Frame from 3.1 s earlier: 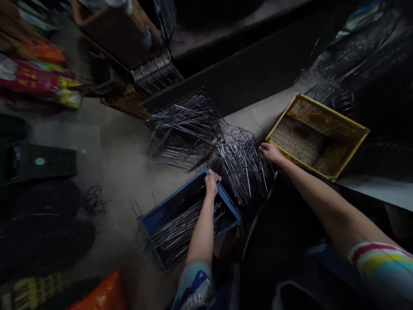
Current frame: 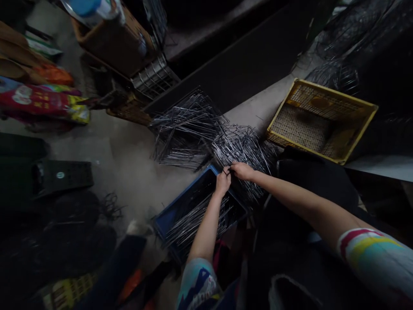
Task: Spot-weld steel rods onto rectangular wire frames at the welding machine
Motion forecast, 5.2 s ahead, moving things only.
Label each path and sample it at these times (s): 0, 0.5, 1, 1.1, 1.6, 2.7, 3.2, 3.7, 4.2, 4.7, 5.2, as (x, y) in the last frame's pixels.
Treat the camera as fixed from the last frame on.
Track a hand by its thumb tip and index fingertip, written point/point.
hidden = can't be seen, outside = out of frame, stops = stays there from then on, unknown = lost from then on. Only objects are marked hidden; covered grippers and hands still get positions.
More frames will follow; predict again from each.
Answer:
bundle of steel wire frames: (243, 158) (243, 158) (243, 158) (243, 158) (243, 158) (243, 158) (243, 158) (248, 153) (237, 160) (235, 168) (237, 171)
left hand: (229, 175)/(231, 168) (228, 172)/(229, 169) (227, 174)/(230, 172) (227, 173)/(229, 174) (227, 173)/(229, 175) (232, 178)/(233, 184) (233, 167)/(238, 168) (238, 158)/(243, 159) (234, 166)/(243, 170) (248, 158)/(248, 159) (247, 158)/(249, 160)
right hand: (235, 173)/(231, 172) (233, 173)/(230, 171) (233, 172)/(231, 172) (233, 171)/(231, 171) (232, 171)/(231, 173) (241, 160)/(232, 161) (243, 161)/(250, 160) (244, 160)/(247, 155) (246, 173)/(246, 164) (252, 161)/(253, 158) (250, 164)/(250, 161)

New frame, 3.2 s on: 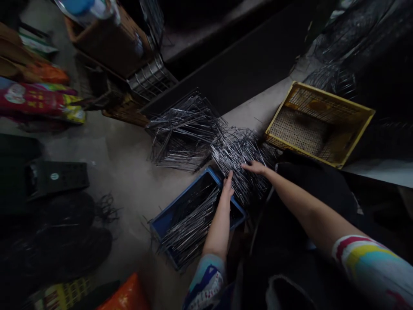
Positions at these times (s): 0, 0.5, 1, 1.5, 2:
left hand: (231, 169)/(236, 170) (236, 161)/(241, 161) (232, 169)/(241, 172) (246, 161)/(246, 162) (245, 160)/(247, 163)
right hand: (241, 164)/(248, 162) (242, 162)/(245, 157) (244, 176)/(244, 166) (250, 163)/(251, 161) (248, 167)/(248, 163)

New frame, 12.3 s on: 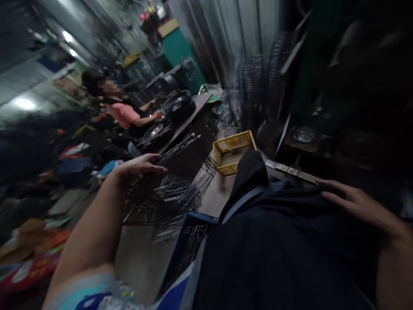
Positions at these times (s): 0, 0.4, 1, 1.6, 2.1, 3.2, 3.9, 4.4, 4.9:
bundle of steel wire frames: (177, 168) (212, 164) (264, 159) (258, 177) (258, 179) (262, 171) (244, 171) stops
rectangular wire frame: hidden hidden hidden hidden hidden hidden hidden (318, 180) (317, 189)
right hand: (322, 191)/(315, 181) (319, 202)/(313, 191) (281, 145)/(274, 147) (291, 164)/(283, 161) (294, 166)/(293, 163) (316, 163)/(318, 157) outside outside outside

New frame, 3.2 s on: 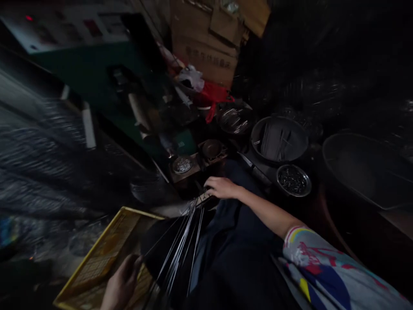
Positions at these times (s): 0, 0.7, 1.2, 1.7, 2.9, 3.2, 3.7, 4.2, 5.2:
bundle of steel wire frames: (182, 244) (144, 284) stops
rectangular wire frame: hidden hidden (220, 202) (226, 209) (205, 195) (197, 196) (197, 194) (194, 197) (190, 192)
straight steel rod: hidden hidden hidden (283, 165) (182, 207) (193, 195) (191, 192) (190, 194) (185, 188)
left hand: (144, 258)/(144, 264) (181, 193)/(186, 192) (166, 247)/(167, 235) (188, 265)/(187, 244) (182, 249)/(173, 237) (175, 256)/(165, 243) (173, 260)/(162, 244) (169, 262)/(158, 245) (166, 258)/(156, 242)
right hand: (208, 190)/(205, 185) (261, 151)/(264, 152) (266, 148)/(266, 145) (274, 168)/(274, 159) (212, 232)/(197, 221) (217, 226)/(203, 214) (220, 228)/(202, 220) (217, 230)/(200, 220) (212, 224)/(196, 215)

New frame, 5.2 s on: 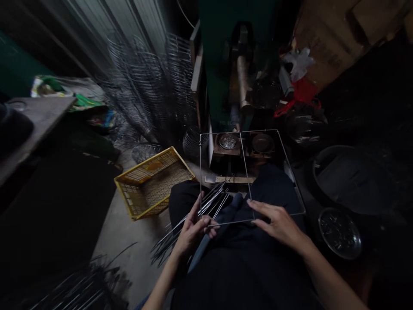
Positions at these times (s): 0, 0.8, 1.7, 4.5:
rectangular wire frame: (248, 177) (243, 138) (232, 109) (258, 156)
straight steel rod: (246, 171) (241, 135) (231, 105) (263, 159)
left hand: (210, 218)/(199, 196) (213, 171)/(203, 154) (207, 134)/(199, 122) (245, 170)/(243, 175)
right hand: (255, 219)/(247, 201) (250, 171)/(247, 153) (244, 131)/(245, 121) (353, 228)/(351, 229)

